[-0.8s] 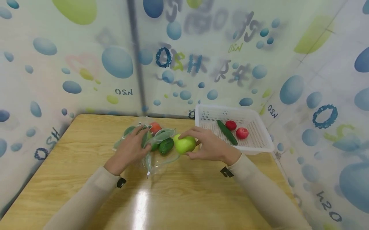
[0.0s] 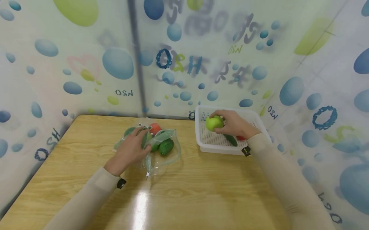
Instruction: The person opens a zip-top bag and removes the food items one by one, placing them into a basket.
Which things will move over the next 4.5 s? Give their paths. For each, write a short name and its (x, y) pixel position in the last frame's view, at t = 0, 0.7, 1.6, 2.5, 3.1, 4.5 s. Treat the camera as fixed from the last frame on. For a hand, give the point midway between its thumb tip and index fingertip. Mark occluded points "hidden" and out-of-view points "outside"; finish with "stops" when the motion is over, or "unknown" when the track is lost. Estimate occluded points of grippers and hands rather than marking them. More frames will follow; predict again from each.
right hand: (209, 125) (208, 126) (207, 124) (173, 133) (159, 146) (158, 150)

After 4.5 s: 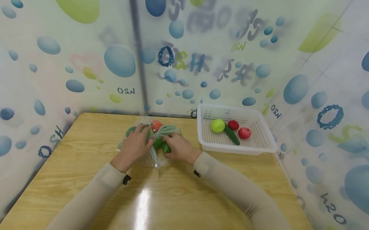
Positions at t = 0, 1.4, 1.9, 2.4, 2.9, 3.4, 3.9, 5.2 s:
dark green lime: (167, 148) (180, 132) (196, 121) (207, 115) (208, 117) (205, 121) (204, 123) hidden
right hand: (160, 149) (172, 133) (188, 121) (200, 116) (202, 118) (200, 122) (200, 123) (180, 122)

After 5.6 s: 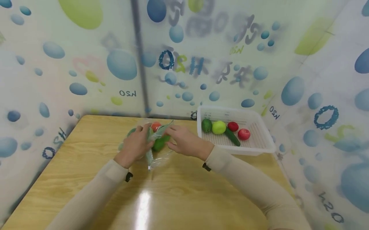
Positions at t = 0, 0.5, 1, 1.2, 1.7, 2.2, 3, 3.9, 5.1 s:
green pepper: (161, 142) (161, 142) (159, 147) (158, 147) (158, 147) (158, 146) (160, 140) (165, 133) (209, 120)
right hand: (161, 140) (157, 147) (157, 147) (157, 146) (156, 145) (156, 143) (157, 140) (162, 135) (203, 119)

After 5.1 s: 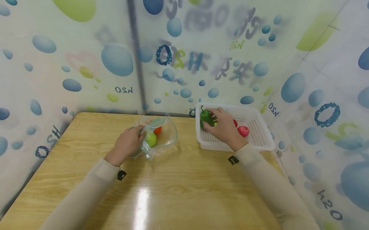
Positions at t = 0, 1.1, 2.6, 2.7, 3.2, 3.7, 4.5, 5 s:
green pepper: (208, 118) (230, 139) (235, 141) stops
yellow-green pear: (150, 139) (150, 139) (150, 139) (150, 139) (152, 139) (154, 139) (157, 143) (159, 139)
left hand: (142, 130) (142, 131) (146, 139) (145, 139) (143, 132) (144, 134) (145, 133) (142, 130)
right hand: (202, 116) (229, 134) (167, 134) (161, 137) (150, 136) (149, 138) (152, 143) (153, 140)

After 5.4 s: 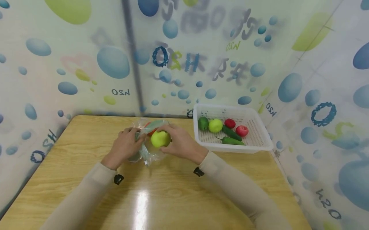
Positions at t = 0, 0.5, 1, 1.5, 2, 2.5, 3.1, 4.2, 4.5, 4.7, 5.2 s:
yellow-green pear: (161, 139) (180, 130) (205, 125) (211, 133) (214, 136) (215, 137) hidden (216, 137) stops
left hand: (139, 132) (136, 134) (133, 135) (133, 135) (134, 136) (134, 135) (137, 139) (135, 143) stops
right hand: (155, 140) (175, 131) (199, 126) (206, 134) (210, 136) (210, 133) (192, 124) (147, 145) (148, 146) (143, 145) (139, 148)

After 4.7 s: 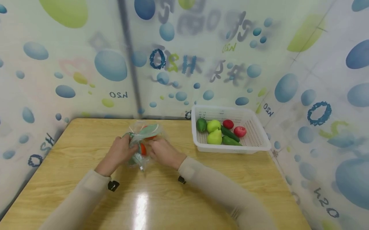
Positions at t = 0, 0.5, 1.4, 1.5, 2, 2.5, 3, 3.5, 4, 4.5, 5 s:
orange persimmon: (143, 149) (143, 151) (145, 152) (145, 152) (149, 148) (157, 146) (173, 137) (194, 130) (205, 128) (205, 133) (203, 138)
right hand: (142, 147) (137, 150) (137, 150) (137, 150) (144, 149) (151, 149) (170, 140) (192, 134) (200, 129) (200, 134) (198, 137)

